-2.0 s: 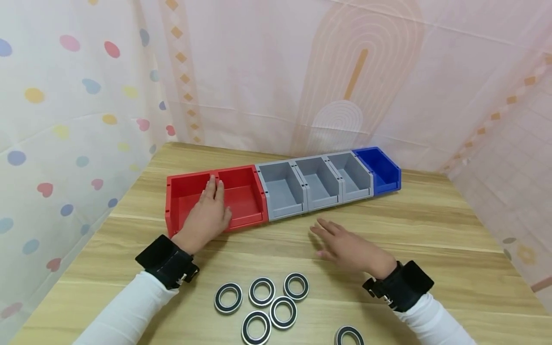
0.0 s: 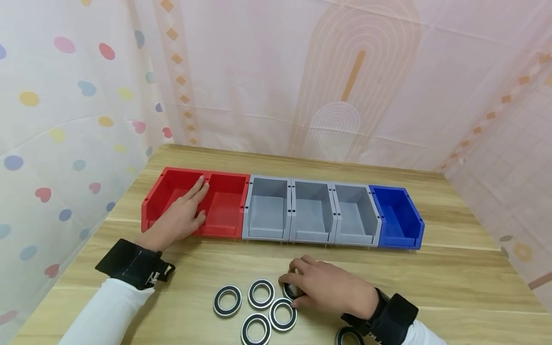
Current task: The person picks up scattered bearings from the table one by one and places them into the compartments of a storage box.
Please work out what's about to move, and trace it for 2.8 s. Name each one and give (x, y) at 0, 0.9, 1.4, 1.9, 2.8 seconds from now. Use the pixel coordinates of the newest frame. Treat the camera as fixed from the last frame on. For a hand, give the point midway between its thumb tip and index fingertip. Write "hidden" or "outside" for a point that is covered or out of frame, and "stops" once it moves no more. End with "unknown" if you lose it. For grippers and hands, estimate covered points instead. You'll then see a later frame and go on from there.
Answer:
black and silver ring bearing: (294, 289) (297, 277) (291, 277) (289, 277) (323, 236)
right hand: (273, 292) (278, 279) (273, 279) (273, 278) (304, 237)

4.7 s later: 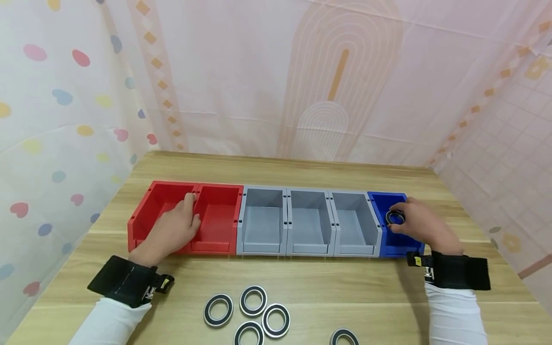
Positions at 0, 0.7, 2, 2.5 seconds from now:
black and silver ring bearing: (395, 218) (392, 223) (389, 225) (385, 230)
right hand: (376, 218) (371, 224) (372, 225) (362, 228)

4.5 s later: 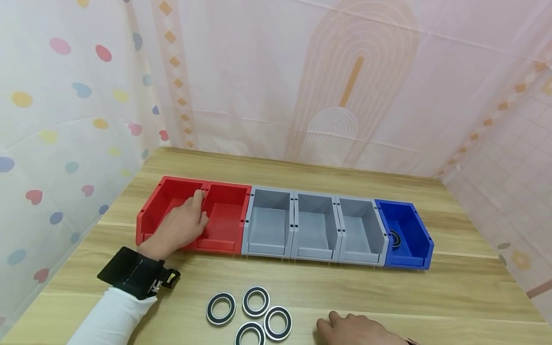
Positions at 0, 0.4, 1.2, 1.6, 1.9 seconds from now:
black and silver ring bearing: hidden hidden (328, 299) (321, 271) (326, 253)
right hand: outside outside (307, 304) (300, 275) (303, 257)

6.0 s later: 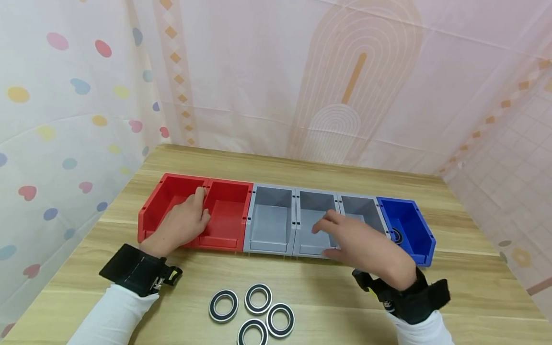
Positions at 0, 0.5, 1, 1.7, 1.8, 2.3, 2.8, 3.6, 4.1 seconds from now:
black and silver ring bearing: (280, 320) (280, 320) (280, 320) (279, 321) (279, 321) (278, 322) (281, 318) (289, 276) (285, 244)
right hand: (305, 244) (277, 279) (264, 311) (260, 323) (261, 323) (255, 326) (261, 321) (271, 279) (266, 247)

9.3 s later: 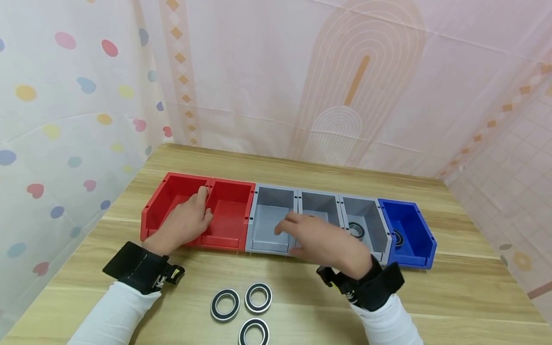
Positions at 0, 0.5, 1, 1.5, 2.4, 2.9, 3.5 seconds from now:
black and silver ring bearing: (258, 298) (258, 298) (256, 300) (257, 300) (258, 251) (262, 237) (269, 222)
right hand: (269, 244) (240, 296) (240, 306) (240, 305) (240, 257) (242, 241) (250, 224)

